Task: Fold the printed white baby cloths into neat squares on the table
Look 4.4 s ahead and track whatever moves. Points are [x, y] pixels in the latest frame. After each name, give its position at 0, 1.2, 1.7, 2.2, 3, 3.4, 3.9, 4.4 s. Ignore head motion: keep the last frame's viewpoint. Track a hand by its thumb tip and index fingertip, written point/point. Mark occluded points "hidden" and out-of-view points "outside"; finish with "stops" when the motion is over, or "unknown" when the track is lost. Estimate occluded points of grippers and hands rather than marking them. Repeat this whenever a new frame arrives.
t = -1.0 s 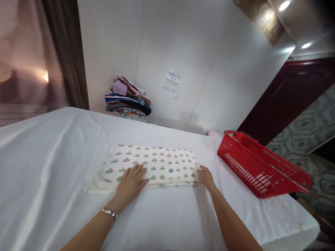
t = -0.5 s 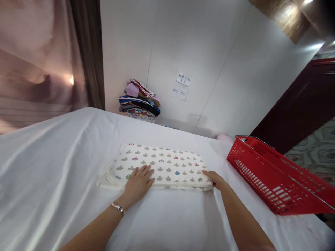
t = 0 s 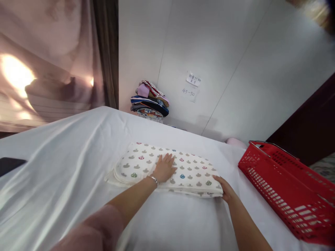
white mushroom-print baby cloth: [167, 169] [146, 167] [142, 164] [143, 164] [146, 170] stops
left hand: [175, 169]/[174, 160] [126, 147]/[142, 148] [124, 147]/[139, 154] [128, 160]/[126, 155] [125, 164]/[122, 168] [122, 162]/[121, 169] [119, 164]/[119, 171] [115, 166]/[116, 169]
right hand: [212, 177]/[208, 175] [136, 154]/[137, 153] [126, 157]/[127, 157] [133, 165]/[128, 164] [138, 145]/[132, 145] [137, 141]/[134, 142] [135, 144]/[130, 142] [144, 144]/[147, 145]

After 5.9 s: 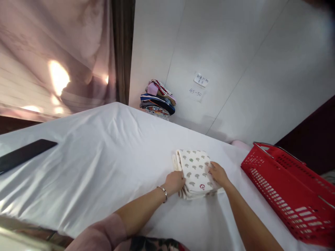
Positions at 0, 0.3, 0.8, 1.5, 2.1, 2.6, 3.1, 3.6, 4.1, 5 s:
white mushroom-print baby cloth: [196, 173] [199, 173] [199, 172] [197, 170] [190, 173] [186, 170] [184, 172] [183, 175] stops
left hand: [184, 179]/[183, 181] [178, 173]/[177, 176] [182, 151]/[177, 151] [179, 152]/[176, 154] [173, 162]/[170, 158] [174, 160]/[168, 158] [177, 165]/[172, 154] [174, 156]/[170, 152] [183, 164]/[180, 154] [179, 150]/[174, 151]
right hand: [208, 167]/[207, 162] [183, 173]/[183, 164] [179, 193]/[178, 176] [178, 194]/[176, 182] [207, 198]/[207, 184] [205, 176]/[211, 165] [196, 165]/[201, 156] [190, 173]/[196, 165] [190, 169]/[194, 161] [186, 162]/[191, 156]

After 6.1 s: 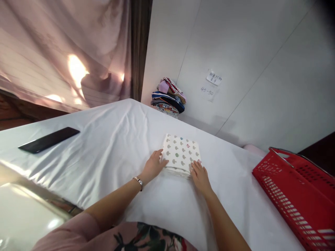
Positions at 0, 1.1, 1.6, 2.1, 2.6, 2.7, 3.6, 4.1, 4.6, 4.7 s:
left hand: [167, 160]/[164, 151] [174, 170]/[175, 170] [177, 161]/[175, 164] [175, 162]/[175, 154] [176, 163]/[176, 154] [176, 163]/[176, 153] [176, 163]/[176, 151] [175, 162]/[178, 151] [177, 163]/[176, 154] [177, 163]/[176, 153]
right hand: [192, 169]/[190, 164] [191, 173]/[187, 170] [184, 161]/[186, 155] [185, 146]/[188, 140] [182, 144]/[186, 140] [175, 140]/[179, 135] [165, 141]/[164, 138] [164, 140]/[162, 139] [166, 135]/[164, 135] [167, 137]/[165, 136]

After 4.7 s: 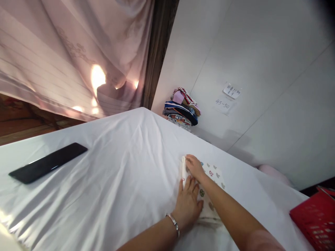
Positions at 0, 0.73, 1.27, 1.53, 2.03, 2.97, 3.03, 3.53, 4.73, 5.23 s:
left hand: [204, 201]/[200, 184] [204, 203]/[204, 192] [201, 201]/[206, 200] [202, 206]/[205, 208] [204, 212]/[206, 210] [203, 201]/[200, 187] stops
right hand: [187, 160]/[183, 157] [185, 165]/[184, 158] [185, 165]/[185, 157] [184, 166]/[185, 157] [184, 165]/[185, 157] [224, 203]/[224, 192] [227, 203]/[226, 192] [223, 184]/[221, 181] [230, 196]/[229, 191] [240, 211]/[236, 206]

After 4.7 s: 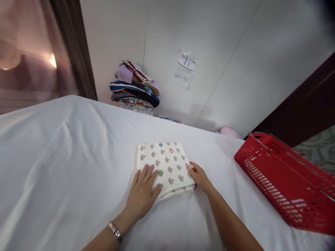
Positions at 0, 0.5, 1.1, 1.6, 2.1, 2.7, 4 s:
left hand: [159, 186]/[158, 172] [160, 185]/[159, 172] [166, 194]/[166, 184] [163, 187]/[163, 190] [162, 191]/[163, 193] [157, 198]/[161, 197] [163, 209]/[173, 191]
right hand: [188, 168]/[189, 162] [195, 177]/[194, 173] [198, 178]/[198, 173] [195, 178]/[194, 173] [192, 182]/[194, 185] [192, 179]/[192, 176] [161, 153]/[162, 143]

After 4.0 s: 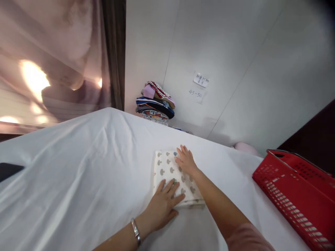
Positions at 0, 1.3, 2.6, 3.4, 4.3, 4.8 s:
white mushroom-print baby cloth: [176, 177] [177, 177] [182, 190] [171, 179] [163, 180] [159, 185]
right hand: [176, 160]/[177, 151] [196, 178]/[201, 171] [206, 202]/[204, 192] [191, 194]/[193, 184] [193, 180]/[192, 174] [188, 213]/[185, 197]

